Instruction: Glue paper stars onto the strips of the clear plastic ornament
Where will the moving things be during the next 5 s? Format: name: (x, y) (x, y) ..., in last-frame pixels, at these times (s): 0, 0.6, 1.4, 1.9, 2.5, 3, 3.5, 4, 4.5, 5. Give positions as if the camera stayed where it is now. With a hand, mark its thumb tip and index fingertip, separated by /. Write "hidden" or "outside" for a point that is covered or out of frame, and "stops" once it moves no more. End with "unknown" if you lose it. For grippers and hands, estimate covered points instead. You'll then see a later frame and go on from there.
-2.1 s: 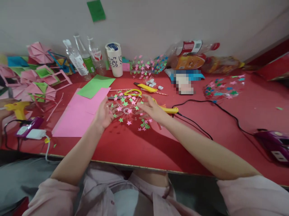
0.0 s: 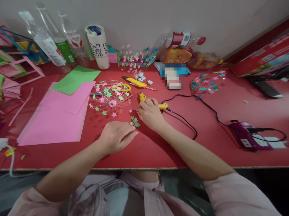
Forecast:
yellow hot glue gun: (150, 104) (150, 104) (150, 104) (150, 104) (147, 104) (149, 123) (148, 126) (147, 126) (147, 126) (153, 116)
pink paper star: hidden hidden (135, 118) (133, 121) (122, 112) (119, 110) (120, 109) (120, 109) (120, 109) (124, 113)
left hand: (135, 131)/(132, 134) (136, 129)/(131, 134) (134, 122)/(133, 124) (132, 121)/(131, 125) (119, 114)/(119, 118) (117, 113)/(117, 115) (117, 114)/(117, 116) (117, 114)/(117, 116) (117, 114)/(118, 116) (122, 120)/(125, 120)
right hand: (137, 109)/(138, 112) (137, 111)/(138, 111) (137, 115)/(137, 119) (139, 116)/(136, 120) (150, 107)/(148, 101) (140, 131)/(142, 125) (138, 130)/(146, 129) (137, 131)/(149, 130) (136, 131)/(150, 130) (142, 119)/(148, 120)

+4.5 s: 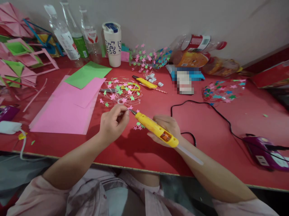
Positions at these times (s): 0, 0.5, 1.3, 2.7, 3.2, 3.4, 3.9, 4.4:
yellow hot glue gun: (156, 129) (164, 120) (153, 104) stops
pink paper star: (131, 108) (134, 113) (139, 120) (132, 114) stops
left hand: (127, 112)/(127, 115) (131, 119)/(134, 120) (137, 120)/(136, 124) (125, 112)/(128, 109) (128, 114)/(129, 111) stops
right hand: (145, 132)/(159, 133) (152, 121)/(157, 122) (151, 118)/(149, 115) (136, 113)/(137, 116) stops

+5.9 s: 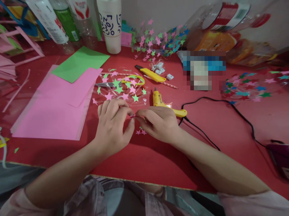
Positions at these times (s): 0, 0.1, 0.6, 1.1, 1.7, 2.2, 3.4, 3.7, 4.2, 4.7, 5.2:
left hand: (130, 117)/(130, 115) (130, 116)/(130, 115) (131, 115)/(131, 115) (129, 113)/(131, 115) (130, 115)/(131, 112) (131, 112)/(130, 115) (110, 94)/(109, 82) (103, 89)/(101, 78) (110, 104)/(106, 92) (143, 135)/(143, 135) (141, 127)/(139, 128)
right hand: (138, 116)/(137, 116) (138, 115)/(137, 116) (138, 115)/(136, 115) (138, 115)/(137, 115) (139, 114)/(136, 115) (137, 115)/(134, 114) (141, 115)/(136, 108) (144, 113)/(140, 108) (151, 118)/(150, 118) (147, 121)/(150, 124) (150, 119)/(149, 121)

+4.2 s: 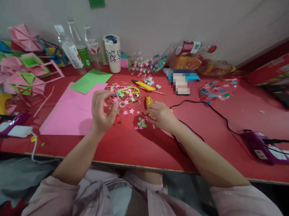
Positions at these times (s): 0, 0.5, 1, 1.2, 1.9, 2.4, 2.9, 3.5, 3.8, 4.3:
yellow hot glue gun: (152, 106) (152, 106) (152, 106) (152, 106) (152, 106) (153, 108) (165, 103) (155, 120) stops
pink paper star: hidden hidden hidden (140, 122) (141, 123) (133, 111) (126, 104) stops
left hand: (118, 102)/(115, 95) (140, 127)/(141, 128) (139, 122)/(138, 123) (139, 121)/(137, 125) (139, 122)/(138, 125) (129, 115)/(129, 119) (123, 108)/(124, 111) (125, 110)/(125, 112) stops
right hand: (145, 115)/(145, 116) (143, 118)/(146, 122) (144, 115)/(144, 118) (143, 119)/(142, 122) (142, 119)/(143, 123) (162, 113)/(157, 107) (155, 108)/(159, 107) (145, 125)/(152, 123) (145, 125)/(153, 124) (144, 125)/(154, 125)

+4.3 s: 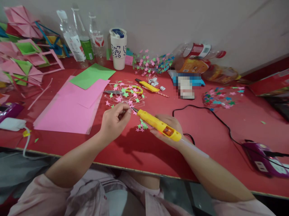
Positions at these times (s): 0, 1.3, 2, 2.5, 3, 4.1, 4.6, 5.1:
yellow hot glue gun: (159, 125) (168, 119) (158, 110) stops
pink paper star: (131, 104) (136, 112) (142, 120) (142, 127) hidden hidden hidden hidden
left hand: (129, 111)/(129, 114) (131, 114)/(132, 117) (139, 121)/(138, 125) (141, 123)/(138, 129) unknown
right hand: (148, 129)/(158, 129) (155, 119)/(160, 120) (161, 112)/(158, 109) (153, 123)/(152, 126) (146, 113)/(149, 114) (144, 120)/(143, 123) (138, 117)/(137, 120) (136, 117)/(136, 121)

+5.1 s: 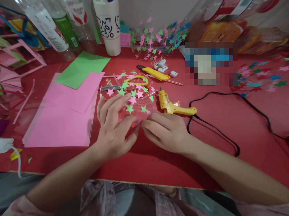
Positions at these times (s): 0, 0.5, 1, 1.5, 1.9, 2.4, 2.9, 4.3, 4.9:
pink paper star: hidden hidden (137, 123) (135, 119) (133, 118) (134, 117) (131, 115) (114, 118) (114, 118)
left hand: (135, 124)/(136, 121) (135, 123)/(137, 123) (134, 123)/(137, 122) (134, 121)/(133, 120) (133, 117)/(132, 119) (132, 117)/(133, 120) (129, 115)/(131, 119) (99, 106)/(105, 106) (98, 110)/(94, 94)
right hand: (144, 124)/(144, 128) (144, 124)/(142, 127) (143, 122)/(140, 123) (142, 121)/(140, 122) (143, 120)/(140, 121) (142, 119)/(140, 120) (143, 119)/(141, 120) (150, 125)/(148, 123) (162, 115)/(156, 114)

